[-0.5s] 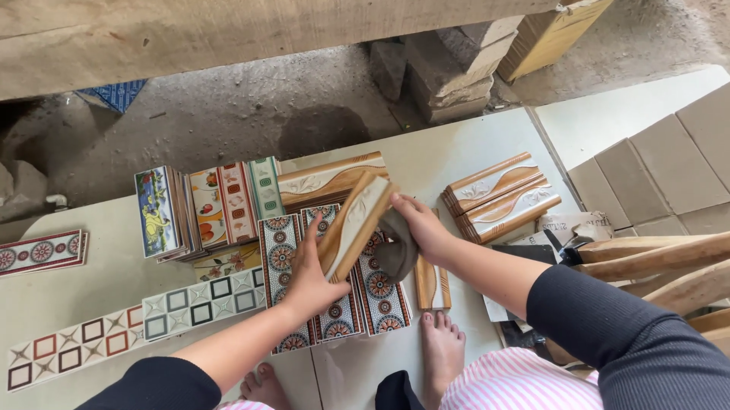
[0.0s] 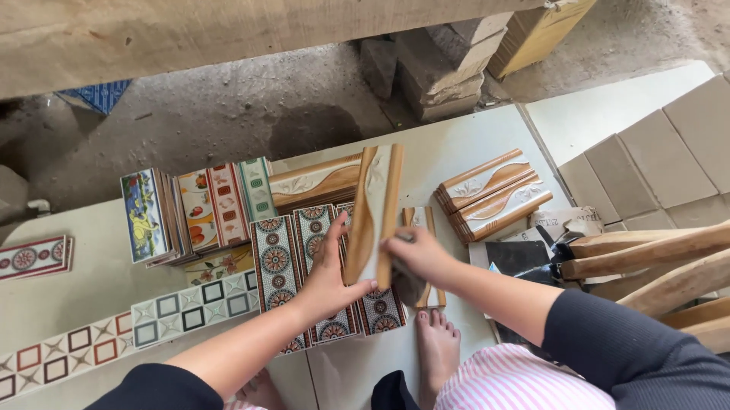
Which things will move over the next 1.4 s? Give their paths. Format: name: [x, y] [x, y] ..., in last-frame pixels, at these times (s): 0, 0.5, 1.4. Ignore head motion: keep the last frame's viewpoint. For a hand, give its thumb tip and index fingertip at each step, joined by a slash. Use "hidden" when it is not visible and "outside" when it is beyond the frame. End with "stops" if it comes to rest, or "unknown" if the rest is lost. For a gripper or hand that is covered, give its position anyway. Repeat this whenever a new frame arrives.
tan and white wavy border tile: [374, 216] [450, 253] [426, 256]
dark grey cleaning rag: [407, 280] [477, 308] [464, 309]
left hand: [373, 287]/[341, 216] [318, 260]/[293, 220] [321, 270]/[314, 236]
right hand: [379, 248]/[382, 252] [456, 273]/[456, 278] [436, 276]/[450, 285]

